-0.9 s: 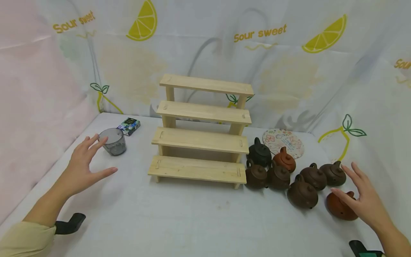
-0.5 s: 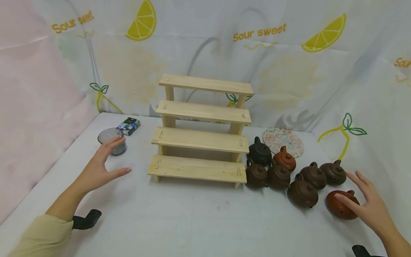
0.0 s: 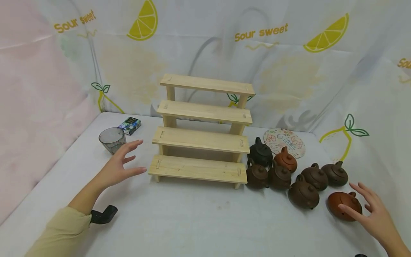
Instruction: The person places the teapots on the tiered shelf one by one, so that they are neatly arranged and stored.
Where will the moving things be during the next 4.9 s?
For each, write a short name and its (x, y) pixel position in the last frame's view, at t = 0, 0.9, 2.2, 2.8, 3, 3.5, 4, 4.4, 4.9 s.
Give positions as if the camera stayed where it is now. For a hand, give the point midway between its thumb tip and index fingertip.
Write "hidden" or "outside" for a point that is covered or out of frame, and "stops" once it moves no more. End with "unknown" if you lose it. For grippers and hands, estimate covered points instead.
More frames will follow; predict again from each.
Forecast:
reddish-brown clay teapot: (344, 206) (344, 206) (343, 197) (321, 177) (313, 171) (297, 156) (279, 144) (263, 135) (238, 127)
left hand: (140, 154) (154, 154) (154, 154) unknown
right hand: (346, 192) (343, 198) (338, 188) (315, 172) (307, 165) (292, 152) (272, 140) (257, 132) (230, 124)

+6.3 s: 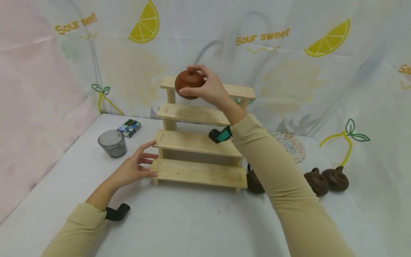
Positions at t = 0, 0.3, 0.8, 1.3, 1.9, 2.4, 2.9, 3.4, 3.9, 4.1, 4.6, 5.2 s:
reddish-brown clay teapot: (189, 84) (184, 77) stops
right hand: (180, 79) (174, 73) (174, 70) (178, 73) (198, 83) (229, 97) (257, 116) (278, 135) (298, 148) (303, 153) (321, 164) (340, 173)

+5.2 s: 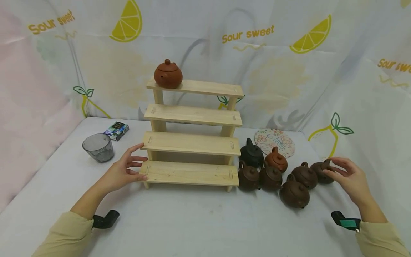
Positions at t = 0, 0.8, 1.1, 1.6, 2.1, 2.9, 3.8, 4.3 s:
dark brown clay teapot: (322, 172) (323, 173) (323, 172) (323, 172) (326, 165) (321, 149) (293, 130) (277, 120)
right hand: (326, 166) (321, 170) (321, 168) (320, 171) (323, 163) (321, 148) (292, 129) (276, 119)

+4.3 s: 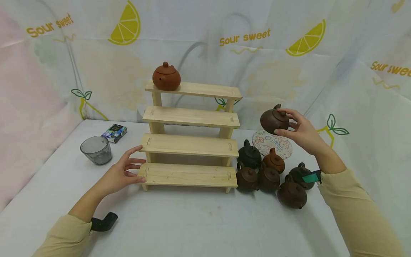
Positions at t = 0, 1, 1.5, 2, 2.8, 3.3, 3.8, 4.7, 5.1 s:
dark brown clay teapot: (274, 121) (249, 104) (234, 91) (223, 84) (218, 84) stops
right hand: (273, 120) (247, 102) (231, 89) (220, 81) (219, 81) (230, 90) (243, 103) (268, 125) (278, 137)

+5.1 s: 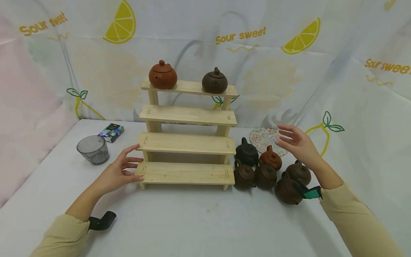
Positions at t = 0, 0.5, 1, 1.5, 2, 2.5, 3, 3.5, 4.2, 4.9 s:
dark brown clay teapot: (298, 174) (298, 174) (298, 174) (298, 174) (298, 174) (299, 174) (299, 173) (305, 167) (296, 153) (268, 139)
right hand: (274, 134) (289, 148) (300, 161) (301, 166) (296, 167) (297, 166) (296, 164) (302, 158) (293, 144) (263, 129)

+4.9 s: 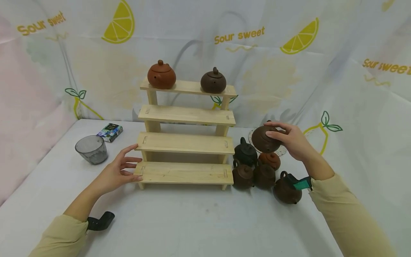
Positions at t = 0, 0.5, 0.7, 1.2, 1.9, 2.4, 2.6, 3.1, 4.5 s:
dark brown clay teapot: (266, 138) (238, 131) (229, 128) (201, 121) (169, 110) (161, 109) stops
right hand: (262, 129) (233, 120) (223, 117) (194, 110) (161, 98) (152, 97) (153, 104) (154, 105) (218, 134)

